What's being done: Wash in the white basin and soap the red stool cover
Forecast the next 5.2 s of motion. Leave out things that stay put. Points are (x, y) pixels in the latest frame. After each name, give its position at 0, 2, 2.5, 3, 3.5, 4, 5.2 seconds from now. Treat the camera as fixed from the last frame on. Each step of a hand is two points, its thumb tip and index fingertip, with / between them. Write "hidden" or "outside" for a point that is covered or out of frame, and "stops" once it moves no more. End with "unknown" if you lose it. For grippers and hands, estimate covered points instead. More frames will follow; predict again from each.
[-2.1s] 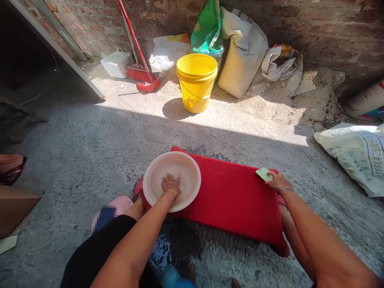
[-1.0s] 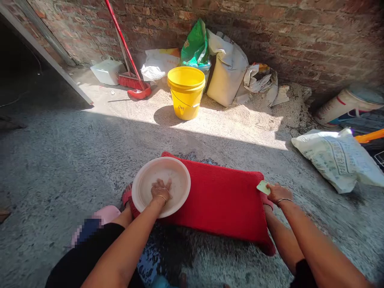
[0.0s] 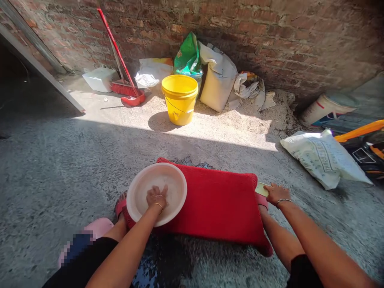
pale green scrub brush: (262, 190) (257, 192) (193, 179) (273, 195) (193, 187) (262, 193) (202, 199)
right hand: (267, 192)/(263, 189) (259, 197)/(257, 190) (198, 186)/(195, 179) (273, 200)/(275, 199) (197, 197)/(193, 188) (266, 198)/(265, 192) (209, 209)/(205, 198)

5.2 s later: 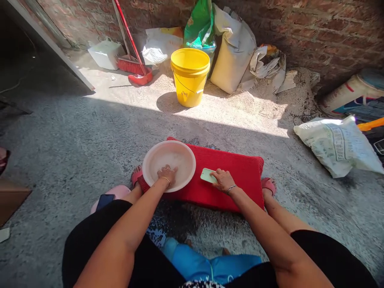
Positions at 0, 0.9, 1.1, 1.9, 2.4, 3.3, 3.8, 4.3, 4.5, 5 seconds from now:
pale green scrub brush: (209, 175) (233, 183) (197, 191) (198, 179) (276, 188) (274, 191) (177, 199) (265, 212) (243, 188) (277, 192)
left hand: (174, 177)/(177, 168) (168, 182)/(173, 179) (170, 194)/(177, 187) (178, 193)/(178, 189) (180, 188)/(179, 184) (180, 192)/(182, 188) (174, 195)/(178, 190) (174, 195)/(178, 190) (175, 194)/(178, 188) (182, 182)/(180, 182)
right hand: (215, 183)/(212, 175) (240, 192)/(235, 184) (203, 198)/(199, 190) (202, 186)/(200, 178) (280, 193)/(277, 188) (271, 198)/(269, 192) (186, 208)/(183, 199) (268, 218)/(264, 212) (249, 199)/(245, 190) (279, 199)/(276, 192)

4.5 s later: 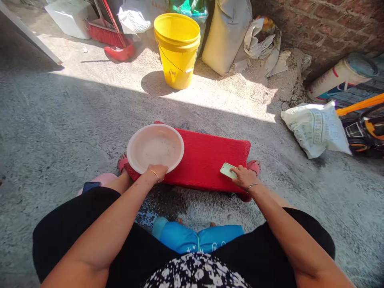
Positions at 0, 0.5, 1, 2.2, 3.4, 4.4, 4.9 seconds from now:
pale green scrub brush: (229, 170) (259, 172) (229, 179) (258, 169) (232, 163) hidden hidden
white plastic basin: (155, 149) (155, 150) (153, 151) (151, 151) (160, 152) (167, 153) (151, 156)
left hand: (163, 178)/(166, 173) (169, 167)/(168, 167) (163, 167)/(158, 151) (160, 165)/(156, 148) (162, 169)/(160, 149) (163, 167)/(160, 149) (158, 166)/(156, 149)
right hand: (234, 179)/(231, 172) (260, 178)/(258, 172) (236, 185)/(230, 174) (256, 172)/(254, 167) (237, 168)/(231, 159) unknown

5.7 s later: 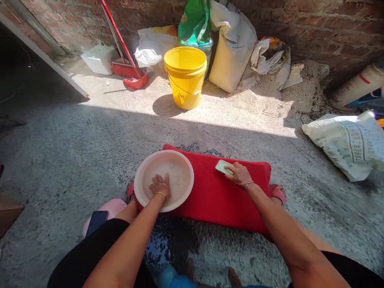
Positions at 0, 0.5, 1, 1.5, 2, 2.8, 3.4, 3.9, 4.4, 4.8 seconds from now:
pale green scrub brush: (224, 167) (227, 172) (197, 178) (281, 189) (201, 162) (238, 182) (291, 205) (193, 206) (267, 206) (185, 213)
right hand: (227, 173)/(226, 166) (230, 181)/(225, 172) (199, 184)/(193, 176) (282, 195)/(279, 188) (205, 170)/(202, 161) (241, 192)/(238, 181) (292, 208)/(287, 199) (200, 213)/(195, 204) (270, 217)/(267, 206) (191, 221)/(187, 213)

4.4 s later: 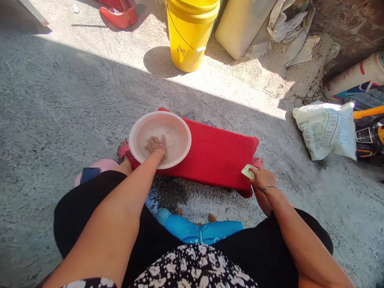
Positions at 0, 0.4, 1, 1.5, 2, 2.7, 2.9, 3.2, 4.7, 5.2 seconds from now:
pale green scrub brush: (248, 171) (179, 173) (214, 186) (176, 195) (223, 190) (228, 194) (221, 195) (162, 179) (189, 184) (198, 171)
left hand: (165, 157)/(163, 135) (165, 157)/(163, 135) (167, 157)/(164, 135) (168, 156)/(164, 135) (168, 157)/(165, 135) (167, 158)/(165, 135) (167, 158)/(165, 136) (168, 160)/(166, 138) (162, 150)/(165, 145) (163, 148)/(167, 144)
right hand: (249, 179)/(248, 171) (184, 179)/(180, 174) (219, 195)/(215, 184) (180, 200)/(178, 196) (228, 196)/(227, 197) (232, 196)/(229, 195) (225, 200)/(223, 197) (165, 184)/(164, 183) (190, 194)/(189, 185) (200, 181)/(198, 172)

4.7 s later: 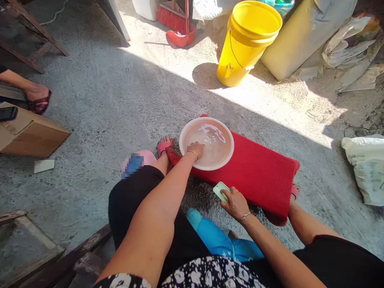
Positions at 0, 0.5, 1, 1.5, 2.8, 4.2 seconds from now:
pale green scrub brush: (221, 191) (231, 180) (258, 198) (283, 202) hidden (236, 140)
white plastic basin: (206, 143) (205, 143) (203, 141) (201, 140) (195, 143) (195, 146)
left hand: (201, 152)/(204, 148) (204, 150)/(207, 148) (208, 161)/(212, 158) (202, 155)/(203, 151) (204, 159)/(199, 138) (203, 159)/(199, 138)
right hand: (222, 202)/(221, 193) (233, 191)/(231, 182) (264, 210)/(260, 197) (286, 214)/(284, 202) unknown

